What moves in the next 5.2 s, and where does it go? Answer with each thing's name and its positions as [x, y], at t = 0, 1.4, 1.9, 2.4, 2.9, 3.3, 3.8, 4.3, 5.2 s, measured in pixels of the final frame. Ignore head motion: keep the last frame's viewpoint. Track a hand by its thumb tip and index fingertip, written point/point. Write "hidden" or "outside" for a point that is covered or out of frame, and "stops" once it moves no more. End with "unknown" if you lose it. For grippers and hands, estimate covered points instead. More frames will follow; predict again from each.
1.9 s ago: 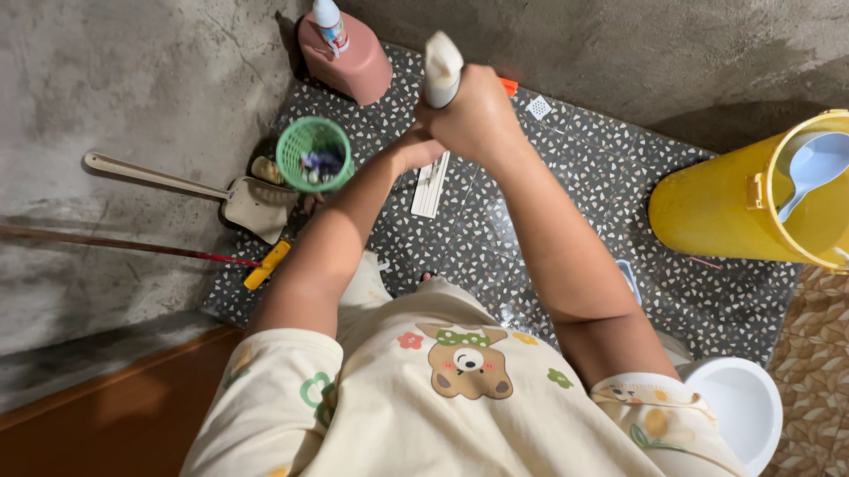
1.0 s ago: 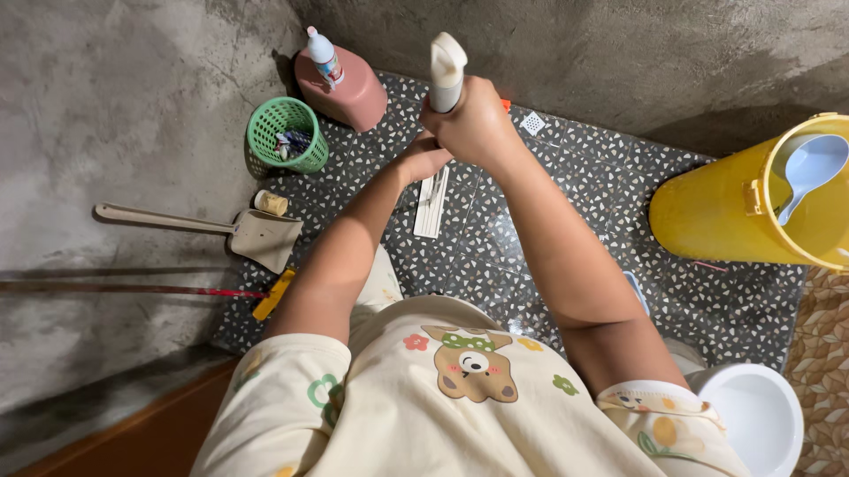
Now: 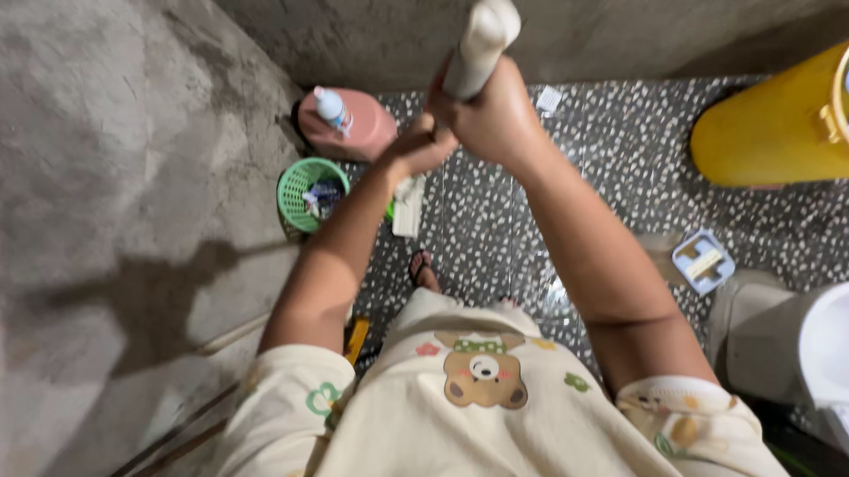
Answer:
flat mop with metal pole and white head: [435, 135] [736, 215] [589, 283] [447, 330] [566, 323] [612, 336] [510, 386] [482, 388] [706, 333]
left hand: [460, 133]/[451, 103] [797, 192]/[797, 200] [620, 246]/[611, 252] [477, 285]/[474, 295] [605, 278]/[595, 291] [641, 307]/[641, 313] [530, 354]/[529, 357] [499, 351]/[500, 351] [720, 291]/[704, 279]
right hand: [438, 106]/[437, 101] outside [666, 286]/[669, 283] [505, 366]/[514, 364] [670, 345]/[667, 346] [731, 336]/[745, 341] [599, 398]/[593, 394] [563, 404]/[559, 398] [825, 370]/[809, 360]

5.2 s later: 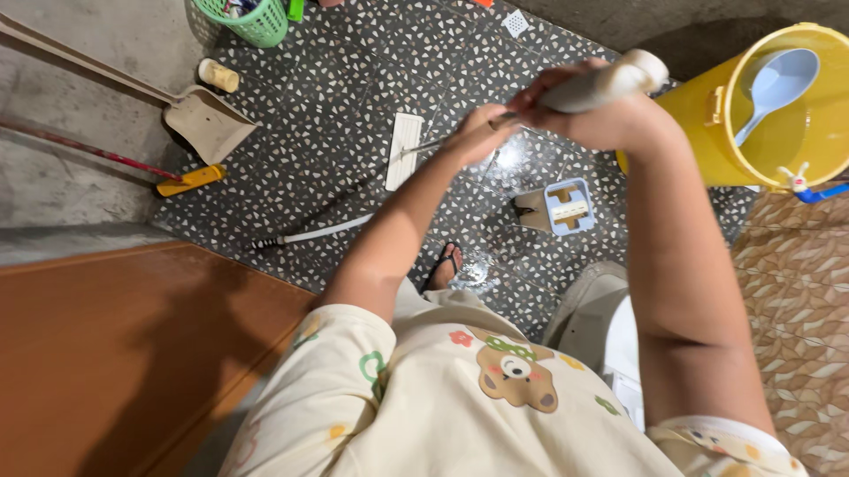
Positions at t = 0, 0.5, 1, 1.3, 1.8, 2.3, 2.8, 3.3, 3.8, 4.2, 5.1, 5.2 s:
flat mop with metal pole and white head: [478, 130] [444, 109] [398, 71] [392, 90] [318, 205] [329, 227] [590, 184] [619, 195] [403, 281] [429, 258] [548, 205] [552, 210]
toy sword with white blade and black handle: [316, 233] [316, 233] [316, 233] [316, 233] [222, 161] [225, 209] [240, 208] stops
left hand: [522, 126]/[519, 122] [477, 107]/[476, 94] [433, 87]/[431, 100] [426, 92]/[421, 104] [353, 197]/[355, 207] [360, 217]/[354, 224] [610, 165]/[597, 169] [610, 173]/[603, 182] [423, 264]/[410, 271] [458, 228]/[444, 244] [547, 184]/[534, 187] [548, 186]/[537, 175]
right hand: [529, 124]/[522, 114] [461, 96]/[455, 83] [387, 40]/[382, 31] [410, 66]/[407, 54] [374, 214]/[366, 208] [387, 246]/[373, 236] [705, 203]/[693, 195] [723, 212]/[711, 199] [472, 306]/[460, 304] [499, 268]/[479, 261] [580, 198]/[587, 178] [581, 207]/[588, 182]

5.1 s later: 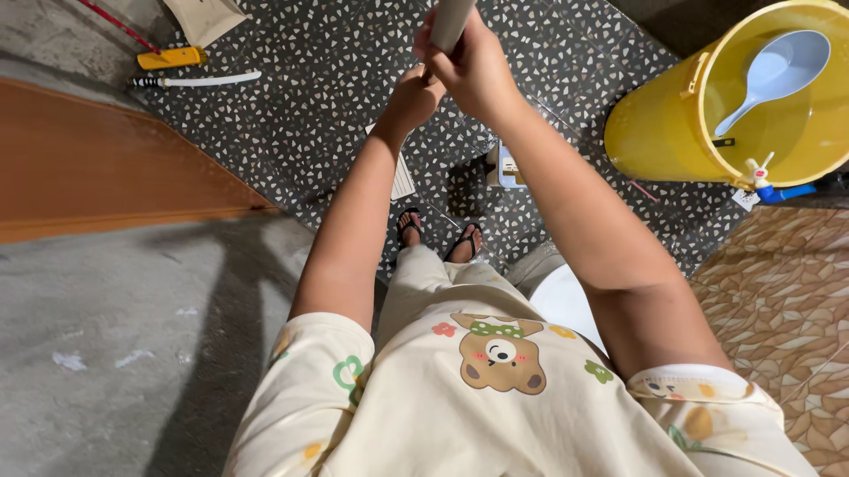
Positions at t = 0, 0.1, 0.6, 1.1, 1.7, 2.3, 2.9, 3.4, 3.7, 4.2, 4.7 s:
flat mop with metal pole and white head: [424, 82] [426, 87] [456, 118] [519, 87] [559, 93] [539, 170] [566, 223] [664, 148] [650, 138] [631, 159] hidden
left hand: [447, 75]/[443, 84] [444, 73]/[443, 66] [466, 119]/[467, 85] [535, 92]/[520, 82] [569, 95]/[580, 104] [526, 205]/[530, 200] [550, 233]/[590, 240] [617, 181]/[667, 191] [603, 171]/[646, 186] [581, 98]/[617, 114] [595, 98]/[613, 108]
right hand: [421, 46]/[430, 22] [422, 58]/[430, 26] [489, 109]/[476, 91] [547, 64]/[542, 35] [609, 50]/[584, 79] [759, 210]/[685, 211] unknown

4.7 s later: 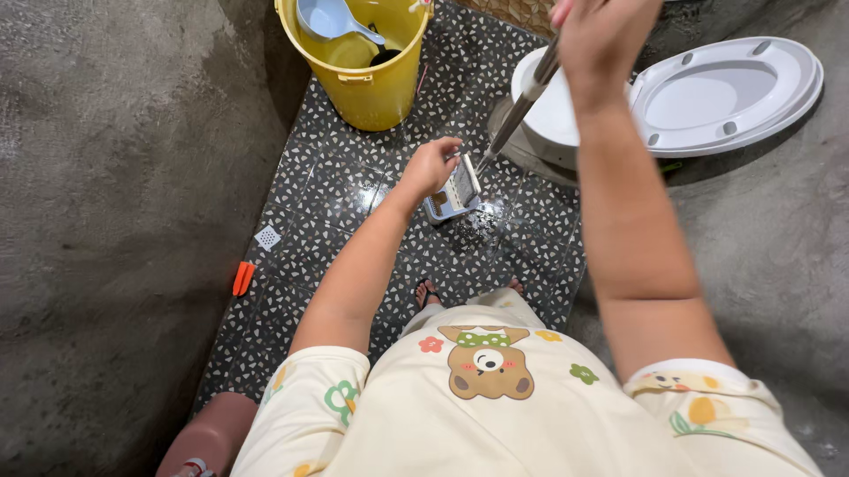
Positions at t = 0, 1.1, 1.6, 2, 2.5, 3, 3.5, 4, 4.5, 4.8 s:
flat mop with metal pole and white head: hidden [521, 96] [525, 155] [527, 280] outside [489, 441] outside outside [481, 451] [484, 435]
left hand: [457, 159]/[459, 142] [387, 138]/[391, 129] [372, 157]/[377, 149] [430, 213]/[437, 207] [466, 379]/[474, 366] [477, 442]/[509, 425] outside outside [511, 445]/[535, 435] [515, 413]/[542, 407]

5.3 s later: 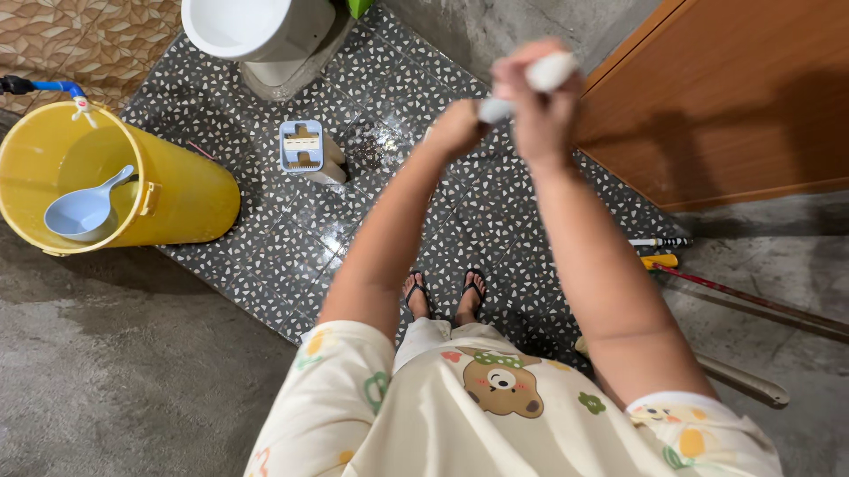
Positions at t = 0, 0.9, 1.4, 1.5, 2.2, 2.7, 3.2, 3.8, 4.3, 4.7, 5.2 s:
flat mop with metal pole and white head: [471, 119] [443, 151] [479, 119] [513, 120] [634, 56] outside outside outside outside outside outside
left hand: [489, 127]/[493, 120] [470, 169]/[462, 153] [511, 132]/[519, 107] [538, 124]/[548, 104] [641, 70]/[645, 59] outside outside outside outside outside outside
right hand: [509, 66]/[516, 68] [519, 162]/[517, 170] [580, 75]/[577, 98] [600, 68]/[601, 96] outside outside outside outside outside outside outside

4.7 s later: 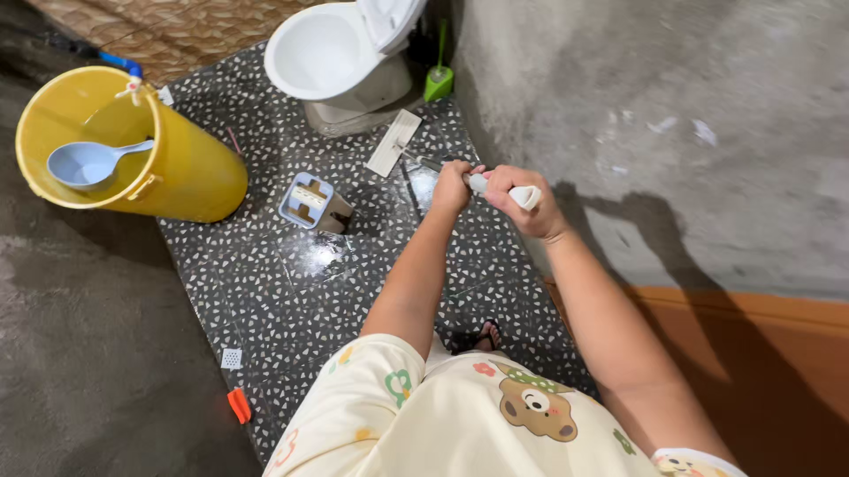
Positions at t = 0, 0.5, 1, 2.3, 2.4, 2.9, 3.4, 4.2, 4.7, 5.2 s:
flat mop with metal pole and white head: [448, 171] [393, 162] [371, 157] [237, 223] [231, 252] [203, 277] [95, 249] [42, 216] [21, 206] [46, 178]
left hand: [471, 175]/[470, 177] [430, 151]/[422, 166] [420, 152]/[411, 161] [240, 217]/[250, 218] [237, 244]/[246, 244] [219, 275]/[218, 268] [158, 224]/[153, 216] [104, 204]/[105, 202] [94, 186]/[88, 187] [130, 190]/[133, 168]
right hand: [491, 196]/[501, 203] [429, 182]/[449, 181] [417, 152]/[427, 161] [236, 210]/[230, 196] [246, 202]/[244, 195] [191, 239]/[196, 239] [16, 288]/[1, 260] outside outside outside

